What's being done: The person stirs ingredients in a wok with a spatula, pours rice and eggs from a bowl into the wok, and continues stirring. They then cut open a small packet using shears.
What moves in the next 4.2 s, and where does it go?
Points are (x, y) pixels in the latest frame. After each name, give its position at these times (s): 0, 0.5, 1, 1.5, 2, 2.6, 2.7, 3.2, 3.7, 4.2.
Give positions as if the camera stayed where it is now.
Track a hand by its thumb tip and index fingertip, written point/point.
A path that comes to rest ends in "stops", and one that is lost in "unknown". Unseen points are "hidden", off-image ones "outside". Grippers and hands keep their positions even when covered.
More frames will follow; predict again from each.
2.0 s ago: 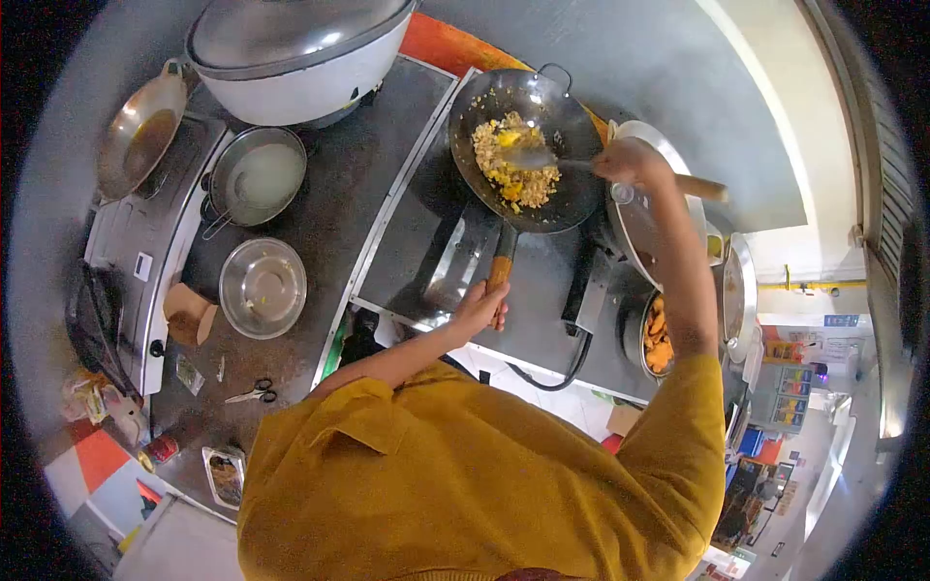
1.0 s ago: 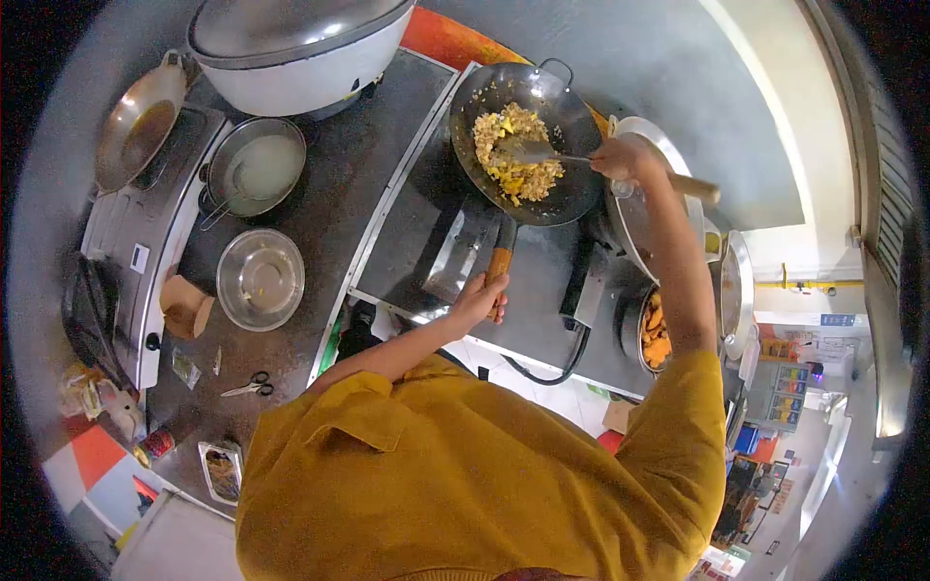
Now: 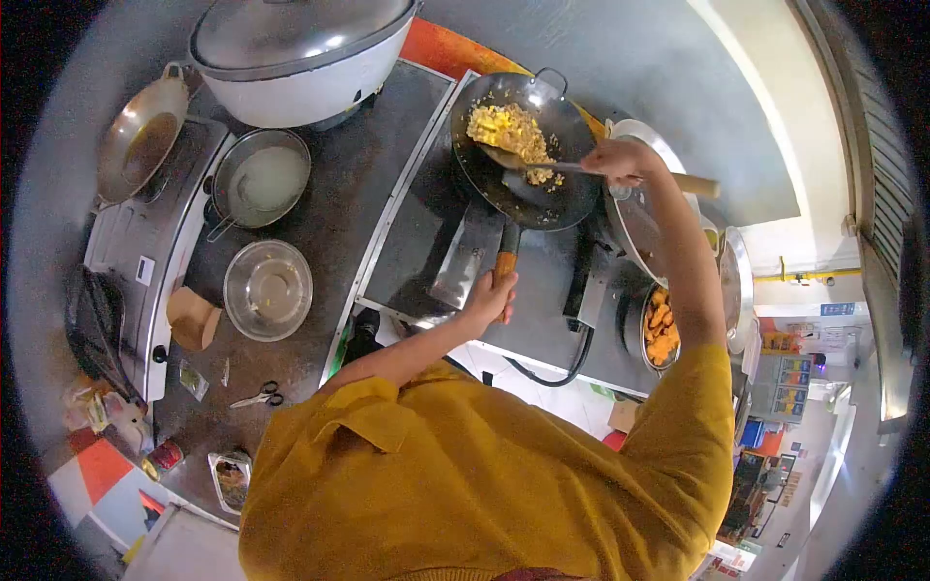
metal spatula with wooden handle: (596, 170) (614, 159) (614, 154) (614, 163) (604, 191) (619, 186) (643, 191) (609, 163) (638, 183) (610, 172)
right hand: (595, 173)/(615, 182) (606, 170)/(606, 166) (602, 155)/(606, 154) (605, 163)/(605, 162) (593, 191)/(593, 191) (606, 193)/(617, 193) (620, 189)/(637, 194) (602, 171)/(624, 173) (615, 181)/(631, 185) (600, 171)/(602, 171)

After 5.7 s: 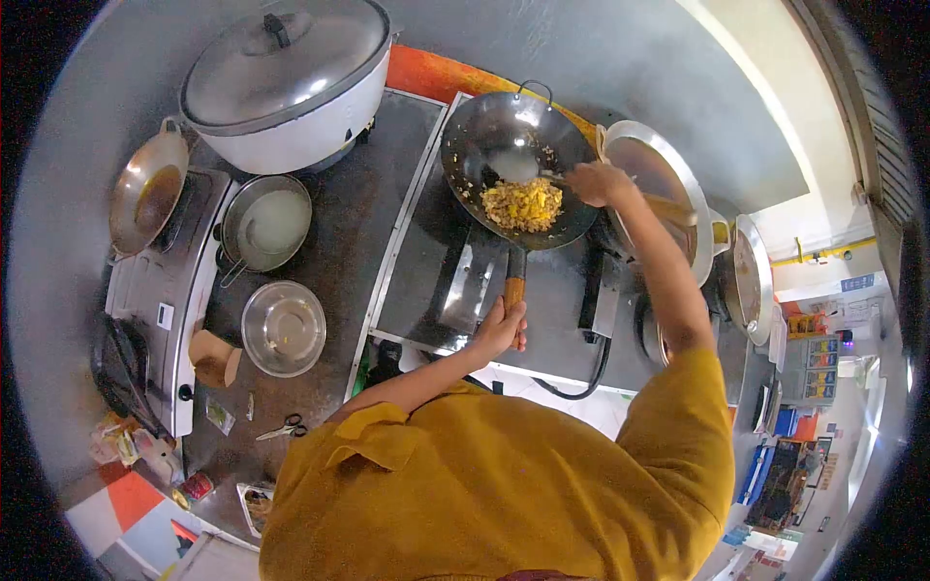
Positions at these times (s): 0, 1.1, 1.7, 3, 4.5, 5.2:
metal spatula with wooden handle: (596, 187) (631, 165) (585, 182) (610, 161) (612, 183) (620, 175)
right hand: (581, 181)/(583, 179) (609, 177)/(626, 175) (578, 181)/(594, 188) (592, 166)/(597, 166) (592, 193)/(603, 192) (592, 182)/(612, 183)

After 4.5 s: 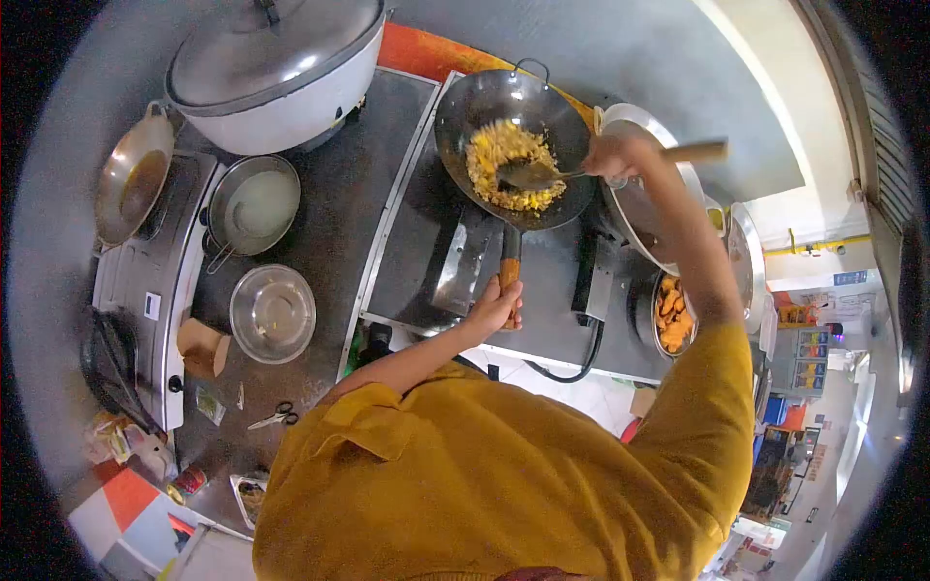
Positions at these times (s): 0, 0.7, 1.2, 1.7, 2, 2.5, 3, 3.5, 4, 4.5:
metal spatula with wooden handle: (610, 166) (620, 157) (598, 163) (597, 152) (594, 200) (546, 221) stops
small clear packet of green herbs: (209, 405) (209, 405) (209, 405) (209, 405) (209, 405) (209, 405) (209, 405) (204, 407) (294, 403) (282, 475)
left hand: (521, 281)/(515, 286) (519, 281)/(513, 287) (515, 284)/(508, 288) (518, 286)/(512, 289) (517, 285)/(510, 289) (507, 293)/(505, 295) (348, 387)/(352, 387) (196, 512)/(197, 504) (213, 520)/(214, 511) (279, 482)/(278, 483)
right hand: (590, 174)/(602, 174) (591, 164)/(612, 165) (585, 168)/(589, 166) (586, 162)/(584, 157) (578, 200)/(577, 195) (561, 402)/(546, 387) (409, 437)/(394, 428) (209, 421)/(208, 413) (283, 405)/(288, 394) (280, 424)/(279, 415)

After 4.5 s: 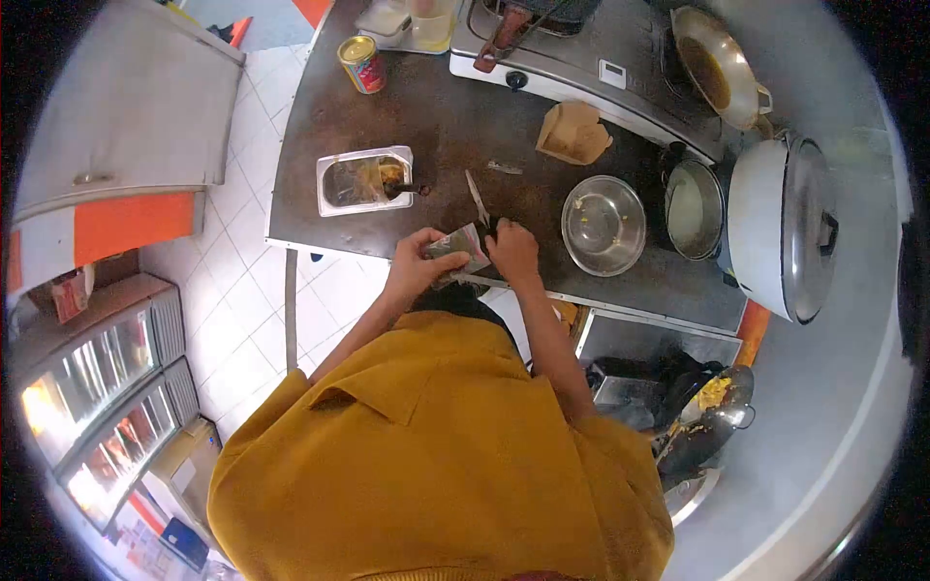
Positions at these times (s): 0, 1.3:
small clear packet of green herbs: (456, 248) (492, 226)
black-handled scissors: (484, 215) (524, 299)
left hand: (465, 258)/(454, 249) (503, 244)/(488, 224)
right hand: (496, 231)/(503, 229) (519, 317)/(509, 300)

